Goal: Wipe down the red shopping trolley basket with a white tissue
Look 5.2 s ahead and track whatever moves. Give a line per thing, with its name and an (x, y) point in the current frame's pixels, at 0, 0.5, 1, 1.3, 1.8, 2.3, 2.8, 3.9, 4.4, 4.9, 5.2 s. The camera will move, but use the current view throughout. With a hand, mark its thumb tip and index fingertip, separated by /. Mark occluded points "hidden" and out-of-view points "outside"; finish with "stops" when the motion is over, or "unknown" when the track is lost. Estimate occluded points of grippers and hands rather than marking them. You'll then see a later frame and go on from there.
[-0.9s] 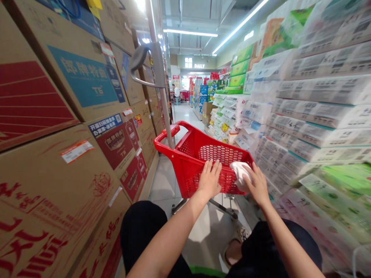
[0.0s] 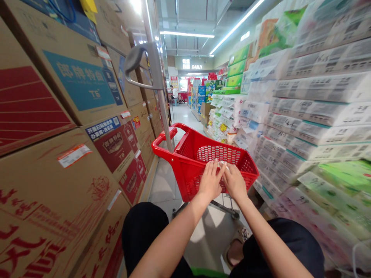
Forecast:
red shopping trolley: (203, 164) (201, 163) (199, 163) (200, 161) (200, 160) (205, 154) (207, 157) (202, 154) (204, 153) (201, 154) (200, 154)
white tissue: (223, 166) (243, 173) (240, 179) (245, 180) (226, 194) (215, 183) (228, 178) (202, 178) (215, 174) (203, 177) (211, 174)
left hand: (219, 185)/(224, 162) (218, 185)/(225, 164) (211, 184)/(220, 165) (210, 183)/(217, 166) (219, 181)/(216, 168) (219, 190)/(213, 167) (215, 187)/(208, 167) (195, 186)/(198, 167) (204, 190)/(205, 169) (200, 190)/(200, 170) (197, 191)/(200, 174)
right hand: (224, 173)/(221, 163) (245, 177)/(241, 167) (245, 179)/(239, 169) (250, 181)/(245, 174) (232, 192)/(224, 184) (220, 188)/(215, 179) (231, 181)/(226, 175) (216, 188)/(205, 181) (221, 172)/(214, 167) (210, 185)/(203, 175) (217, 173)/(208, 168)

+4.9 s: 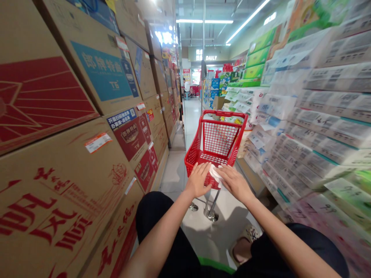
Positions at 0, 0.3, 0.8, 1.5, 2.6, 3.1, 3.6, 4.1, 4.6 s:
red shopping trolley: (214, 149) (214, 149) (211, 149) (210, 150) (225, 155) (227, 156) (226, 154) (228, 154) (230, 153)
white tissue: (215, 173) (223, 170) (207, 175) (215, 167) (227, 159) (254, 149) (242, 155) (221, 163) (239, 155)
left hand: (212, 185)/(212, 165) (209, 186)/(213, 169) (205, 179)/(200, 159) (208, 177)/(202, 158) (199, 175)/(200, 161) (199, 176)/(202, 163) (200, 177)/(203, 164) (204, 178)/(207, 164) (206, 178)/(210, 165)
right hand: (222, 181)/(215, 171) (231, 170)/(221, 164) (212, 178)/(205, 172) (217, 163)/(212, 161) (236, 162)/(229, 152) (264, 155)/(258, 142) (252, 161)/(242, 151) (233, 172)/(219, 164) (251, 162)/(240, 152)

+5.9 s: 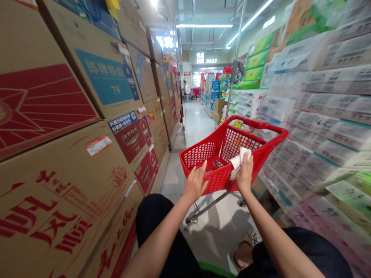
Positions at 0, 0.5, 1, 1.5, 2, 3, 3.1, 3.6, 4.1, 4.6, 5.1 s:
red shopping trolley: (230, 155) (232, 156) (227, 154) (226, 153) (225, 153) (224, 154) (224, 154) (224, 156) (229, 156) (230, 158) (225, 162)
white tissue: (239, 160) (222, 172) (234, 173) (225, 175) (221, 163) (214, 171) (228, 163) (218, 173) (240, 161) (230, 166) (261, 150)
left hand: (208, 181)/(206, 163) (216, 181)/(218, 164) (215, 186)/(220, 167) (217, 186)/(221, 169) (217, 188)/(218, 168) (211, 189)/(216, 171) (211, 189)/(213, 171) (208, 188)/(214, 176) (206, 182)/(206, 173) (225, 182)/(221, 166) (224, 186)/(228, 170)
right hand: (241, 170)/(246, 154) (219, 186)/(227, 171) (235, 172)/(244, 161) (221, 181)/(228, 170) (228, 172)/(226, 159) (224, 177)/(214, 169) (233, 168)/(224, 160) (226, 177)/(217, 168) (248, 164)/(240, 156) (237, 172)/(229, 162) (269, 158)/(262, 148)

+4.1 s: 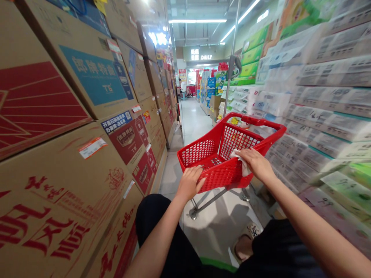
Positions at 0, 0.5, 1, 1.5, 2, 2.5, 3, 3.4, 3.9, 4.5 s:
red shopping trolley: (227, 153) (228, 155) (222, 159) (214, 161) (211, 162) (214, 159) (215, 158) stops
white tissue: (238, 157) (228, 163) (258, 145) (236, 156) (242, 151) (251, 152) (257, 150) (260, 146) (263, 141) (259, 143)
left hand: (204, 179)/(205, 171) (223, 179)/(219, 163) (223, 183)/(225, 167) (229, 178)/(231, 160) (223, 181)/(229, 161) (221, 177)/(227, 159) (223, 176)/(228, 157) (225, 177)/(229, 158) stops
right hand: (245, 160)/(237, 152) (235, 169)/(227, 159) (266, 153)/(258, 144) (251, 165)/(240, 154) (257, 159)/(246, 147) (259, 164)/(254, 151) (257, 159)/(249, 147) (260, 158)/(259, 145) (265, 153)/(268, 140) (258, 156)/(264, 144)

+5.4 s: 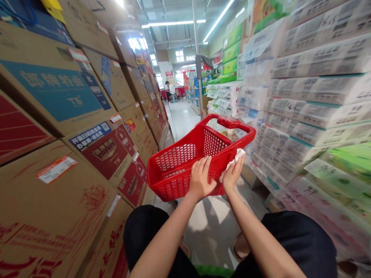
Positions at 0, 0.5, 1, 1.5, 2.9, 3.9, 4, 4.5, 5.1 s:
red shopping trolley: (199, 159) (200, 160) (198, 161) (199, 160) (205, 159) (212, 156) (211, 155) (205, 154) (205, 154)
white tissue: (235, 160) (239, 141) (217, 154) (227, 141) (198, 165) (223, 152) (217, 155) (206, 165) (204, 184)
left hand: (212, 180)/(212, 158) (212, 181)/(212, 158) (212, 181)/(212, 158) (212, 182)/(212, 158) (190, 180)/(186, 167) (194, 184)/(193, 170) (192, 184)/(191, 170) (194, 189)/(191, 171) (200, 192)/(198, 173)
right hand: (236, 163)/(243, 153) (243, 146)/(245, 136) (221, 153)/(219, 148) (225, 134)/(226, 129) (202, 167)/(199, 160) (227, 161)/(225, 151) (220, 165)/(218, 154) (211, 172)/(207, 162) (208, 190)/(202, 179)

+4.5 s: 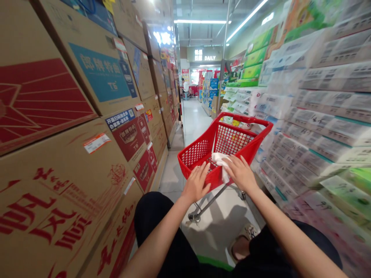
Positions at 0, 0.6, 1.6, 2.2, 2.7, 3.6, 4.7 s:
red shopping trolley: (223, 152) (223, 152) (229, 156) (231, 155) (225, 153) (218, 155) (217, 158)
white tissue: (221, 163) (218, 179) (256, 167) (239, 182) (248, 187) (250, 187) (244, 174)
left hand: (208, 183)/(209, 165) (213, 187)/(213, 169) (221, 185)/(223, 171) (234, 190)/(235, 172) (239, 193)/(244, 176) (233, 179)/(238, 160) (233, 168)/(236, 171)
right hand: (226, 169)/(222, 160) (222, 186)/(217, 174) (260, 184)/(256, 172) (241, 191)/(237, 179) (248, 189)/(244, 179) (251, 182)/(247, 180) (259, 177)/(256, 174)

